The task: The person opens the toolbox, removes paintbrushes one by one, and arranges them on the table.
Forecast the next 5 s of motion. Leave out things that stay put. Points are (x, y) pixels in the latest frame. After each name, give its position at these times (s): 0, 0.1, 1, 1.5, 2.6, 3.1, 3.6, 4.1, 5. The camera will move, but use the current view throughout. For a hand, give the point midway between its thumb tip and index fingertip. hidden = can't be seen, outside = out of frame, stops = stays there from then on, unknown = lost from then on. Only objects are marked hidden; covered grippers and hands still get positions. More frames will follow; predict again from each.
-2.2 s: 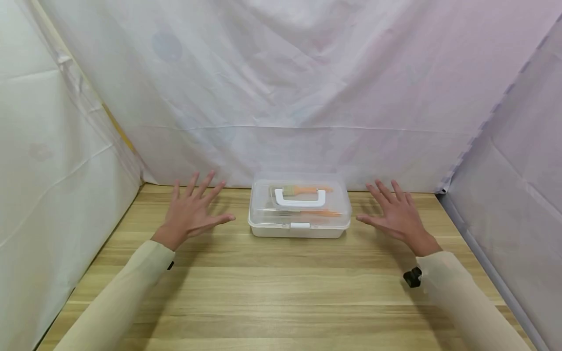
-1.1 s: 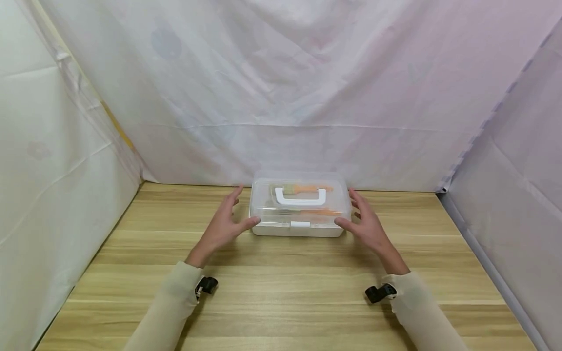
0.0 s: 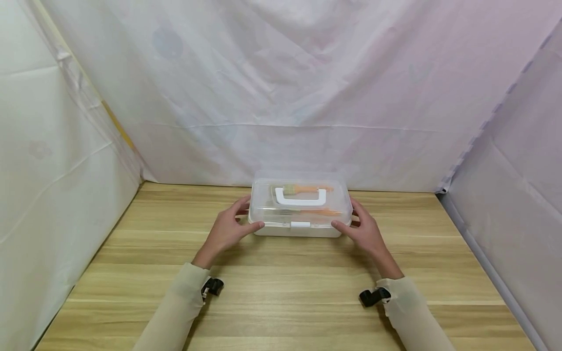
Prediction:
right hand: (341, 209) (341, 209) (342, 213) (341, 217) (341, 219) (348, 225) (348, 232) (322, 249) (309, 248)

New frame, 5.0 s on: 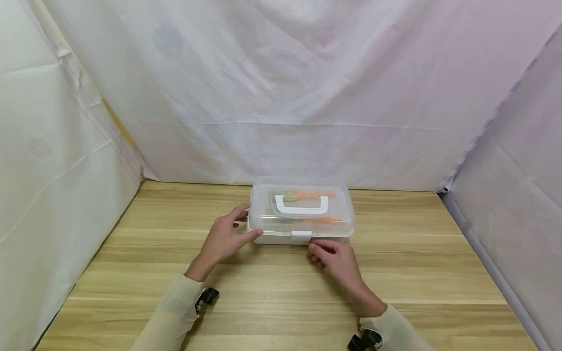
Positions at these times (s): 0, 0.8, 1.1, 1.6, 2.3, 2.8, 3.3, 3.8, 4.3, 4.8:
right hand: (310, 247) (309, 244) (309, 244) (308, 245) (309, 246) (309, 247) (309, 244) (311, 246) (310, 253) (309, 262)

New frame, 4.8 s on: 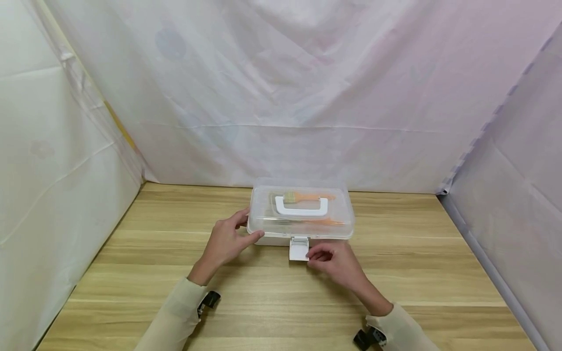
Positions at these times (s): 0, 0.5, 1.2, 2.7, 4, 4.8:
right hand: (309, 264) (309, 260) (347, 228) (346, 226) (348, 229) (350, 224)

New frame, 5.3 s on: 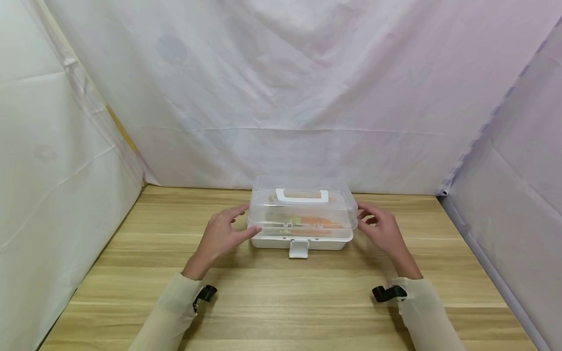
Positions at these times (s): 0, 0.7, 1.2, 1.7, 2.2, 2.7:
left hand: (255, 217) (254, 216) (252, 202) (253, 201) stops

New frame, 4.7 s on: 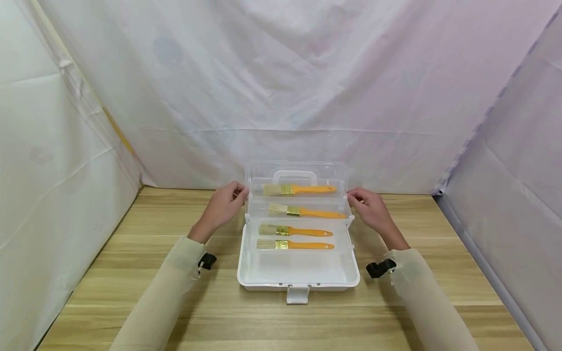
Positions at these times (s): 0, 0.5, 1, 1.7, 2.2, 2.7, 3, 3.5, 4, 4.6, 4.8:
left hand: (247, 193) (246, 200) (245, 204) (247, 211) (247, 210) (248, 208) (247, 208) (243, 217) (246, 230) stops
right hand: (347, 197) (345, 204) (343, 210) (342, 215) (341, 214) (341, 213) (342, 213) (347, 221) (352, 219) (340, 211) (323, 217)

